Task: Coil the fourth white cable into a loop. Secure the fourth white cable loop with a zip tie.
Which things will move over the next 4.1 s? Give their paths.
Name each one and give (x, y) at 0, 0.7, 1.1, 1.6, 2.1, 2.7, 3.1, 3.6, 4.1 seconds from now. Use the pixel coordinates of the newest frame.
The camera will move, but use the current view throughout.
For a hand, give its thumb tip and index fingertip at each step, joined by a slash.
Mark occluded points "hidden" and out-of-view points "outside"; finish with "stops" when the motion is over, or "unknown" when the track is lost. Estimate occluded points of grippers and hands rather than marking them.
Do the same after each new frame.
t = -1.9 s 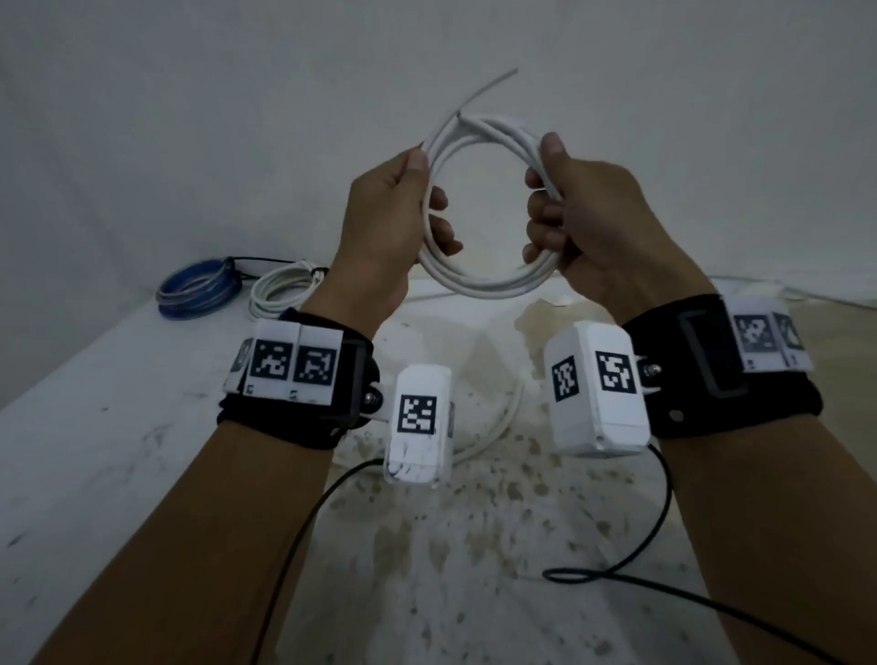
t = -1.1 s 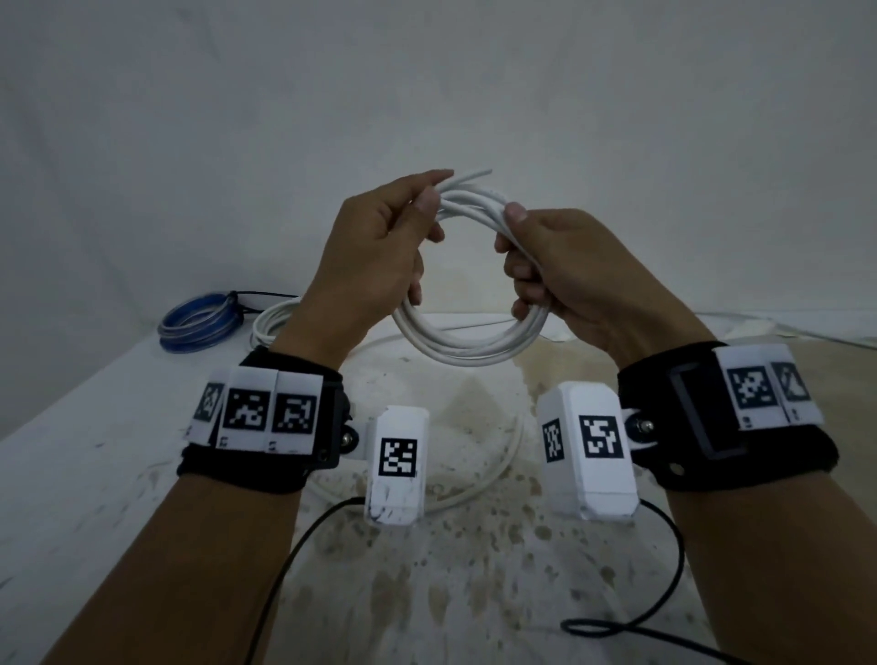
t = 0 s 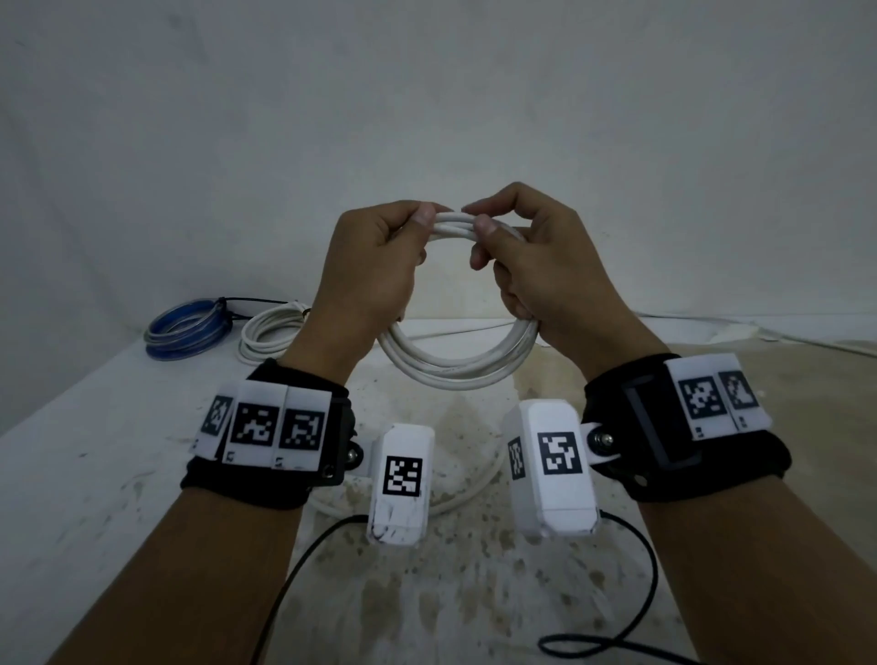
white cable: (458, 302) (467, 318) (468, 317) (550, 346) outside (840, 523) (579, 459) (551, 445) (470, 423)
black zip tie: hidden hidden hidden outside outside (804, 393) (624, 335) (609, 298) (488, 279)
left hand: (420, 202)/(452, 208) (445, 219)/(459, 235) (448, 211)/(447, 240) (548, 211)/(549, 239) outside outside/(863, 370) (594, 307)/(576, 351) (552, 289)/(585, 330) (455, 284)/(466, 319)
right hand: (482, 219)/(470, 223) (490, 221)/(475, 269) (490, 208)/(472, 267) (587, 219)/(557, 285) outside outside (615, 317)/(619, 334) (579, 291)/(595, 297) (485, 265)/(512, 278)

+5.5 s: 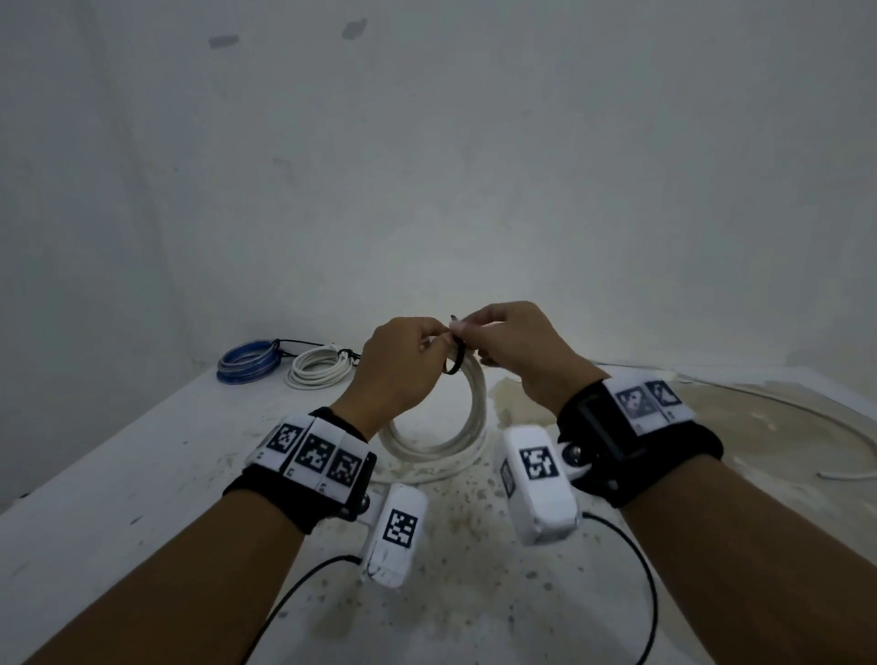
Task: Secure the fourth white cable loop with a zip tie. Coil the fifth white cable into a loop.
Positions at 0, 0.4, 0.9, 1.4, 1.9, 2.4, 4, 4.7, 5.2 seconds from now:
white cable: (436, 400) (460, 425) (470, 431) (445, 439) (440, 445) (390, 452) (307, 359) (318, 354) (318, 354)
black zip tie: (455, 348) (475, 342) (479, 334) (461, 344) (457, 349) (435, 371) (338, 357) (358, 340) (358, 340)
white cable: (644, 367) (644, 367) (644, 367) (644, 367) (644, 367) (644, 367) (644, 367) (644, 367) (455, 506)
left hand: (449, 328)/(463, 343) (460, 343)/(475, 360) (466, 349)/(477, 367) (443, 357)/(456, 373) (445, 364)/(463, 380) (428, 373)/(418, 395) (264, 358)/(253, 365) (331, 421)/(328, 431) (382, 467)/(388, 465)
right hand: (451, 323)/(461, 330) (476, 309)/(474, 327) (469, 325)/(476, 346) (453, 330)/(455, 353) (455, 328)/(443, 353) (416, 354)/(427, 363) (324, 354)/(344, 357) (445, 406)/(459, 419) (520, 443)/(526, 438)

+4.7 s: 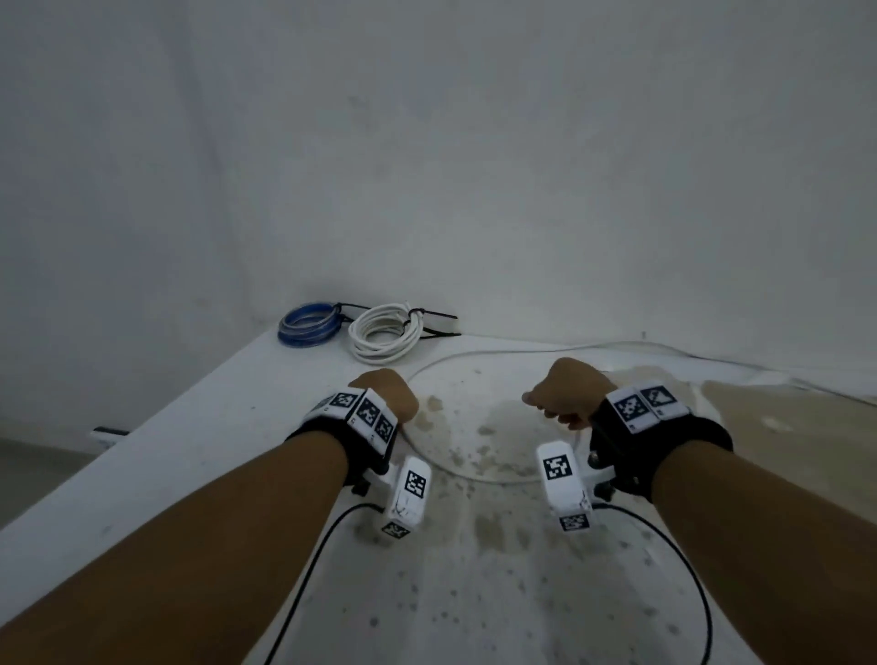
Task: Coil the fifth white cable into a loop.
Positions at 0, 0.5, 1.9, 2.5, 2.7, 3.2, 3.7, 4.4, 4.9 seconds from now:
white cable: (521, 351) (545, 509) (545, 359) (546, 343) (557, 339) (567, 325) (537, 330) (532, 336) (528, 334)
left hand: (405, 401)/(400, 410) (469, 463)/(475, 461) (543, 307)/(549, 311) (559, 290)/(558, 299) (550, 276)/(564, 293) (557, 280)/(567, 285) (535, 275)/(554, 283) (560, 257)/(560, 286) (558, 255)/(556, 287)
right hand: (532, 396)/(548, 413) (623, 449)/(632, 445) (577, 273)/(569, 288) (582, 268)/(573, 293) (594, 264)/(580, 283) (619, 258)/(606, 271) (578, 280)/(564, 273) (575, 276)/(564, 292) (587, 260)/(591, 271)

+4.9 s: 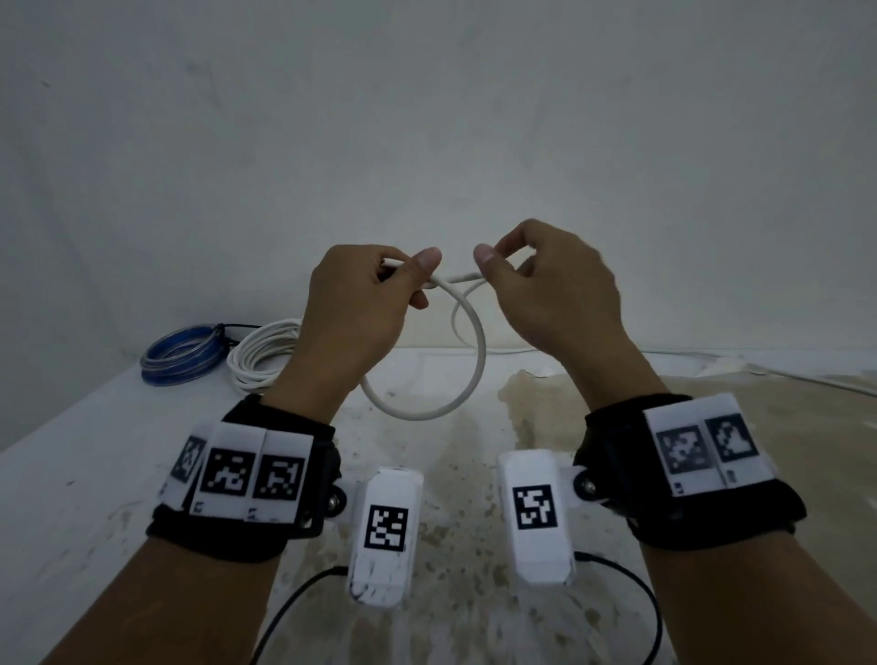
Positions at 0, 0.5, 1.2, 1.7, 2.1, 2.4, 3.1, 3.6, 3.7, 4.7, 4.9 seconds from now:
white cable: (425, 347) (434, 356) (487, 220) (756, 84) (607, 220) (533, 265) (511, 280) (484, 292) (480, 282) (491, 286) (548, 212)
left hand: (434, 238)/(437, 283) (452, 249)/(452, 292) (432, 325)/(445, 388) (567, 245)/(582, 233) (508, 166)/(546, 183) (454, 177)/(496, 203) (536, 141)/(536, 196) (510, 152)/(516, 200) (500, 139)/(510, 183) (512, 136)/(521, 182) (478, 157)/(466, 196)
right hand: (479, 242)/(492, 258) (446, 275)/(449, 317) (558, 144)/(544, 185) outside (710, 143)/(722, 190) (606, 191)/(624, 240) (565, 199)/(577, 251) (568, 168)/(542, 198) (562, 165)/(551, 189) (555, 185)/(581, 241) (632, 130)/(631, 181)

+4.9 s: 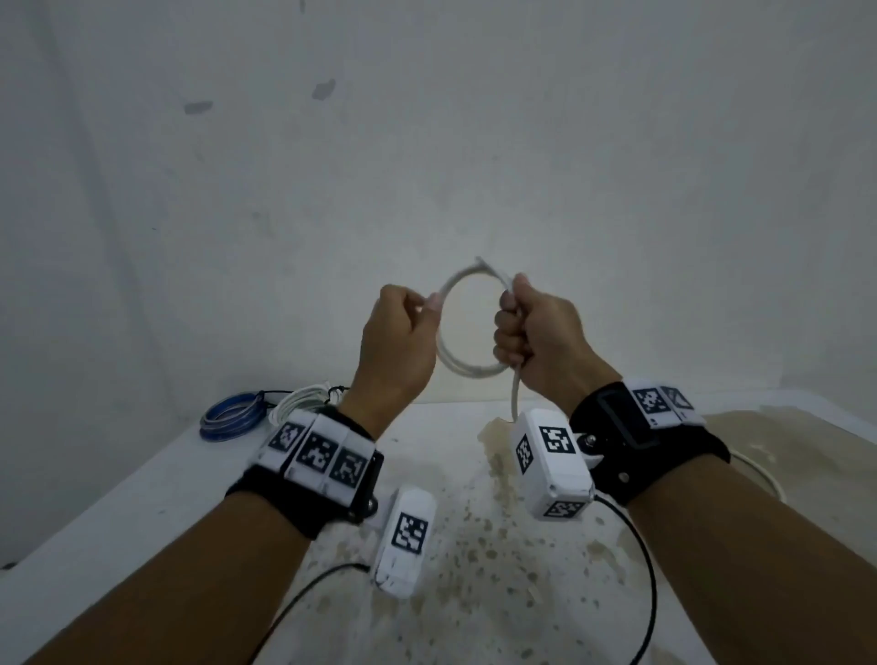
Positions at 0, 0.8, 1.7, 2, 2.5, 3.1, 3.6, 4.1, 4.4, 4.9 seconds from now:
white cable: (477, 321) (631, 299) (490, 334) (469, 338) (458, 347) (446, 347) (459, 360) (502, 308) (508, 295) (479, 336)
left hand: (436, 296)/(433, 313) (511, 326)/(535, 332) (465, 274)/(491, 288) (453, 276)/(481, 278) (467, 276)/(468, 303) (448, 268)/(452, 289) (462, 284)/(473, 294) (459, 293)/(438, 316) (465, 364)/(483, 365) (421, 297)/(449, 302)
right hand: (519, 276)/(514, 307) (702, 254)/(685, 286) (542, 295)/(539, 332) (515, 296)/(516, 333) (499, 288)/(486, 339) (482, 305)/(489, 317) (493, 316)/(470, 333) (561, 261)/(544, 296) (579, 263)/(555, 296) (532, 280)/(528, 322)

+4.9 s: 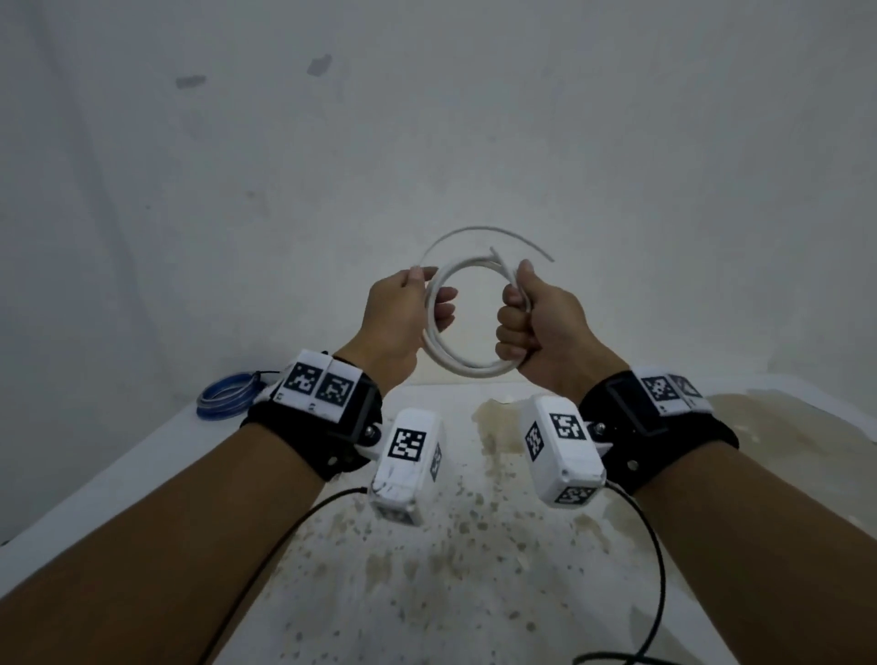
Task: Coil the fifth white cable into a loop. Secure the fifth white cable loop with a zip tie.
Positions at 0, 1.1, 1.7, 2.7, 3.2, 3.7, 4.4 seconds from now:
white cable: (474, 314) (437, 338) (456, 367) (690, 520) (613, 506) (438, 468) (434, 404)
black zip tie: hidden hidden hidden outside (688, 482) (463, 412) (424, 366)
left hand: (417, 276)/(445, 280) (425, 257)/(440, 277) (455, 292)/(450, 312) (707, 412)/(696, 446) (641, 411)/(622, 440) (449, 395)/(441, 419) (422, 343)/(419, 369)
right hand: (527, 260)/(522, 301) (488, 282)/(462, 295) (485, 304)/(473, 332) outside (744, 463)/(769, 487) (471, 394)/(472, 399) (448, 350)/(444, 339)

